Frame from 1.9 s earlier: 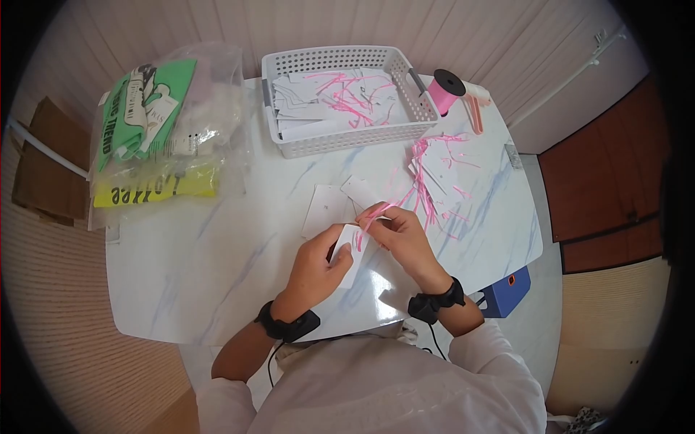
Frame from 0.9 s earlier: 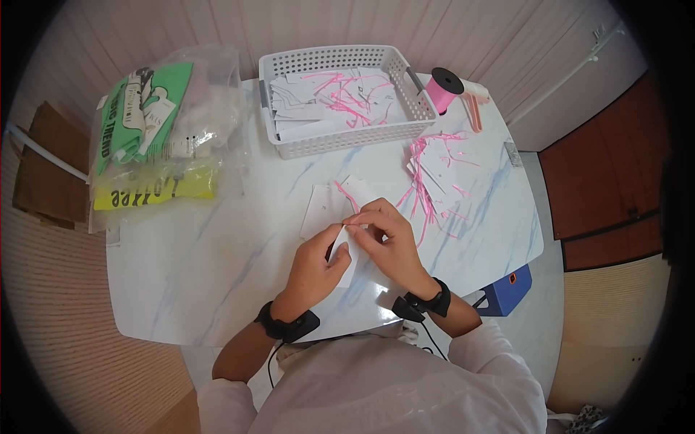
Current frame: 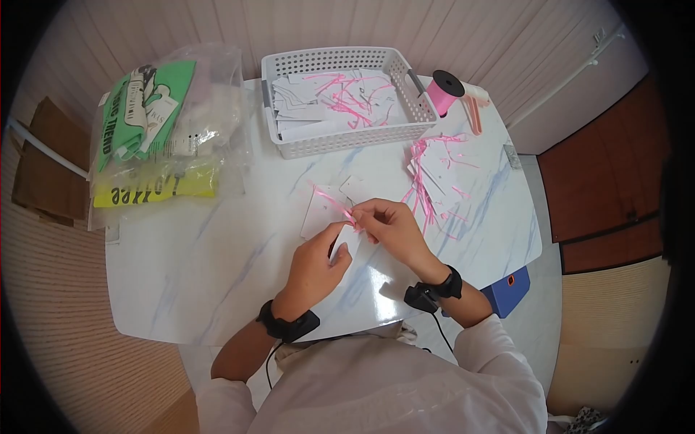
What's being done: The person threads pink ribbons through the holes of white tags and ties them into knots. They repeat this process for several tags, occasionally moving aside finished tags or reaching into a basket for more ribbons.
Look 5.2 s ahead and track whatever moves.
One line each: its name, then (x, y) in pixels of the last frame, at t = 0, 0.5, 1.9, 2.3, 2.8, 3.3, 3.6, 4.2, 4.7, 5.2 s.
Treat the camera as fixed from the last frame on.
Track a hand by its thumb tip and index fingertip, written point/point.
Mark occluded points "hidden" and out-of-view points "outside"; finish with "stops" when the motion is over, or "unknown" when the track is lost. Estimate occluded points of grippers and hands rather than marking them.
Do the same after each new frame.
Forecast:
white paper tag set: (346, 254) (344, 252) (345, 248) (344, 250) (346, 255) (344, 262) (349, 270) (350, 272) (352, 273) (351, 279)
pink ribbon piece: (345, 214) (340, 224) (368, 231) (366, 239) (354, 246) (375, 240) (365, 248) (358, 248) (351, 247) (352, 254)
left hand: (345, 246)/(346, 224) (343, 249)/(344, 227) (352, 245)/(363, 235) (351, 245)/(359, 242) (357, 249)/(361, 228) (353, 254)/(362, 240) (349, 241)/(355, 231) (349, 246)/(350, 240) (343, 245)/(340, 239) (340, 250)/(338, 244)
right hand: (358, 215)/(351, 216) (358, 230)/(350, 222) (384, 222)/(371, 228) (379, 240)/(374, 237) (373, 248)/(368, 231) (375, 233)/(376, 223) (368, 238)/(371, 232) (365, 246)/(367, 240) (372, 255)/(367, 245) (380, 267)/(370, 255)

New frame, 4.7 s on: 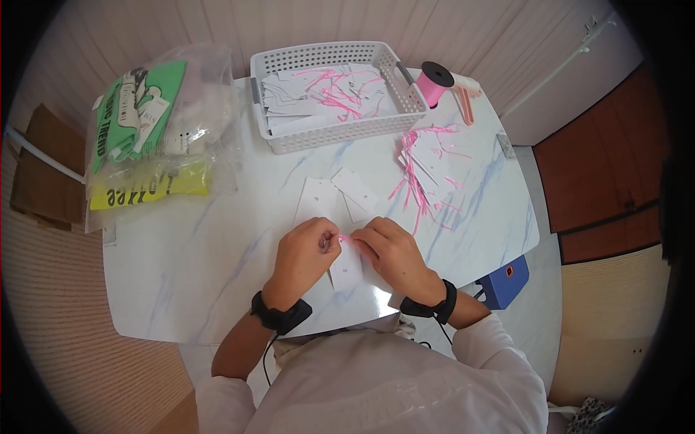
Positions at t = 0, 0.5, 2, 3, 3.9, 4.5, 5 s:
white paper tag set: (345, 266) (345, 272) (427, 163) stops
white paper tag set: (316, 200) (316, 200) (317, 203) (322, 204) (349, 225) (349, 231) (354, 236)
left hand: (334, 237)/(331, 232) (332, 242)/(330, 236) (315, 218)/(291, 210) (327, 218)/(330, 216) (343, 233)/(345, 241) (341, 235)/(343, 244) (342, 239)/(342, 249)
right hand: (364, 246)/(359, 236) (373, 259)/(362, 247) (362, 198)/(373, 188) (345, 215)/(347, 214) (358, 206)/(353, 192) (357, 211)/(359, 210) (355, 213)/(352, 215)

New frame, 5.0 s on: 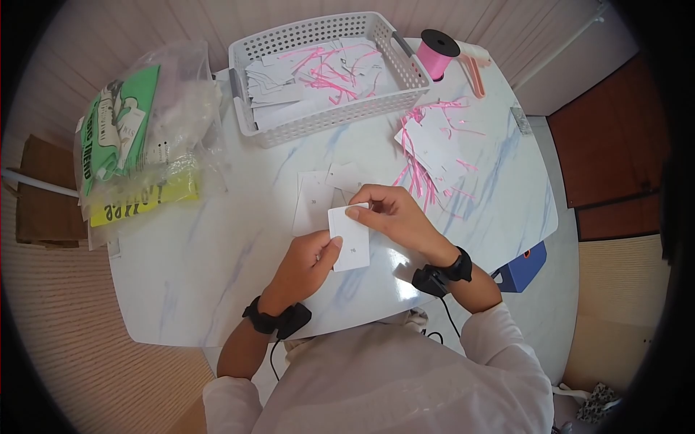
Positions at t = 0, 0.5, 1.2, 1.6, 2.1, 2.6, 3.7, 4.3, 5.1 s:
white paper tag set: (350, 238) (349, 238) (349, 240) (351, 243) (327, 239) (318, 234) (306, 252) (311, 248) (316, 245)
pink ribbon piece: hidden hidden hidden hidden hidden hidden (359, 239) (366, 251) (347, 205)
left hand: (338, 241)/(339, 249) (338, 242)/(338, 253) (339, 243)/(338, 257) (336, 247)/(336, 258) (321, 228)/(344, 226) (308, 222)/(335, 228) (287, 240)/(327, 220) (299, 235)/(331, 221) (299, 232)/(327, 215)
right hand: (350, 212)/(348, 213) (357, 203)/(351, 207) (358, 205)/(352, 209) (354, 216)/(353, 217) (334, 213)/(333, 210) (366, 61)/(356, 53) (363, 243)/(377, 245) (371, 252)/(358, 240) (354, 222)/(347, 217)

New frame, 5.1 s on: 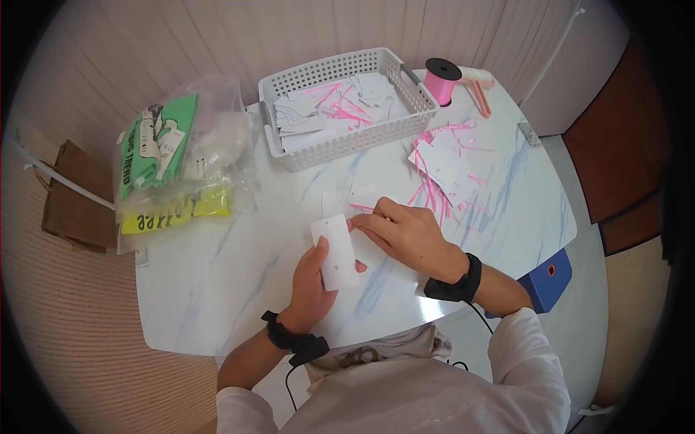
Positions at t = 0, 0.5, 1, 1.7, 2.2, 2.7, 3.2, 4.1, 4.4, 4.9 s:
white paper tag set: (336, 252) (343, 256) (349, 263) (350, 263) (349, 262) (348, 261) (349, 262) (359, 271) (357, 272) (350, 270)
pink ribbon piece: (364, 213) (364, 221) (361, 222) (362, 220) (361, 217) (367, 233) (368, 234) (385, 217) (385, 216) (378, 218)
left hand: (320, 236)/(347, 226) (335, 245)/(357, 241) (344, 250)/(363, 249) (348, 254)/(362, 254) (348, 253)/(361, 249) (346, 252)/(356, 241) (348, 254)/(357, 245) (358, 261)/(371, 247) (356, 260)/(370, 245) (347, 260)/(356, 240)
right hand: (371, 229)/(364, 223) (371, 239)/(372, 235) (366, 246)/(369, 242) (367, 248)/(373, 244) (365, 247)/(367, 241) (363, 245)/(368, 238) (365, 246)/(370, 240) (409, 169)/(401, 180) (418, 165)/(410, 172) (423, 162)/(415, 170)

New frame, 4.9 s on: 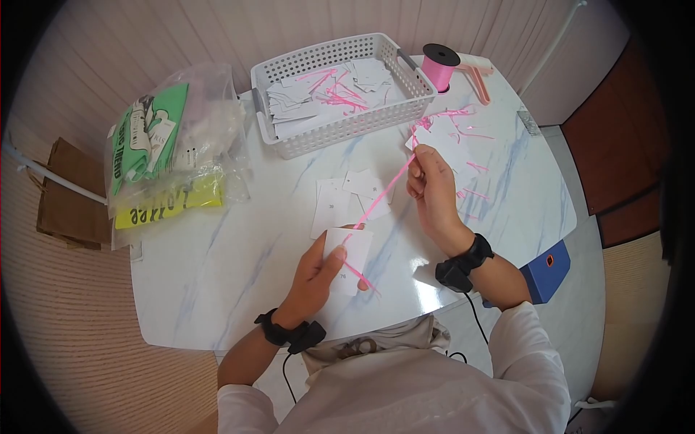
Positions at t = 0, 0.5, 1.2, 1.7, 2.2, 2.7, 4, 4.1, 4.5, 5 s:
white paper tag set: (346, 260) (307, 230) (341, 252) (351, 257) (359, 271) (357, 257) (372, 275) (370, 273) (367, 258) (367, 244)
pink ribbon piece: (375, 206) (292, 209) (360, 208) (364, 208) (357, 229) (346, 224) (348, 223) (349, 223) (360, 224) (369, 222)
left hand: (342, 250)/(352, 229) (288, 225)/(298, 208) (337, 238)/(346, 221) (348, 244)/(358, 237) (349, 244)/(350, 225) (327, 231)/(335, 231) (335, 235)/(340, 225) (339, 238)/(342, 231) (339, 243)/(343, 253) (338, 238)/(339, 258)
right hand: (421, 148)/(413, 156) (388, 184)/(374, 188) (360, 207)/(343, 211) (364, 200)/(351, 208) (354, 236)/(344, 238) (357, 220)/(343, 224) (353, 239)/(353, 248) (355, 235)/(355, 244) (367, 220)/(363, 229) (377, 226)/(369, 215)

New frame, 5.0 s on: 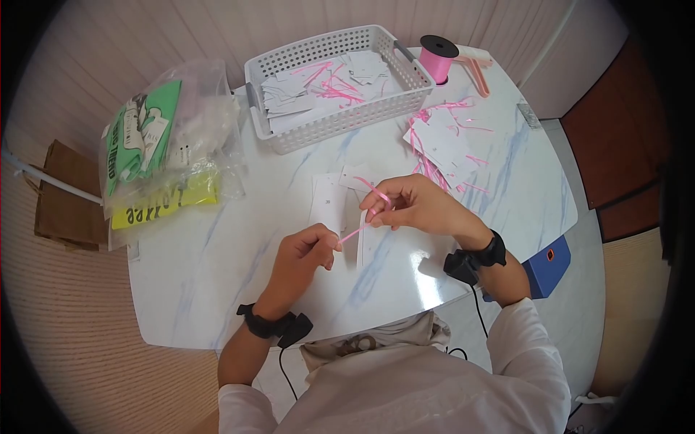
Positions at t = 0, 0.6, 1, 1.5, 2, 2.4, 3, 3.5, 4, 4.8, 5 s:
white paper tag set: (364, 241) (363, 256) (352, 265) (352, 260) (349, 267) (361, 271) (355, 264) (343, 240) (343, 244) (455, 163) (455, 158)
pink ribbon piece: (366, 218) (363, 227) (357, 226) (367, 242) (364, 253) (364, 252) (354, 241) (345, 226) (340, 247) (431, 133) (434, 133)
left hand: (334, 235)/(335, 256) (322, 236)/(332, 253) (354, 254)/(354, 217) (353, 254)/(358, 231) (340, 240)/(346, 232) (341, 242)/(347, 239) (332, 236)/(335, 238) (302, 220)/(307, 226) (298, 221)/(304, 226) (304, 207)/(309, 214) (324, 209)/(299, 212)
right hand: (374, 222)/(365, 210) (368, 235)/(352, 208) (353, 243)/(340, 218) (363, 229)/(354, 213) (359, 238)/(359, 234) (363, 241)/(358, 233) (364, 240)/(346, 225) (371, 229)/(356, 219) (374, 251)/(358, 246) (466, 144)/(462, 133) (467, 143)/(466, 132)

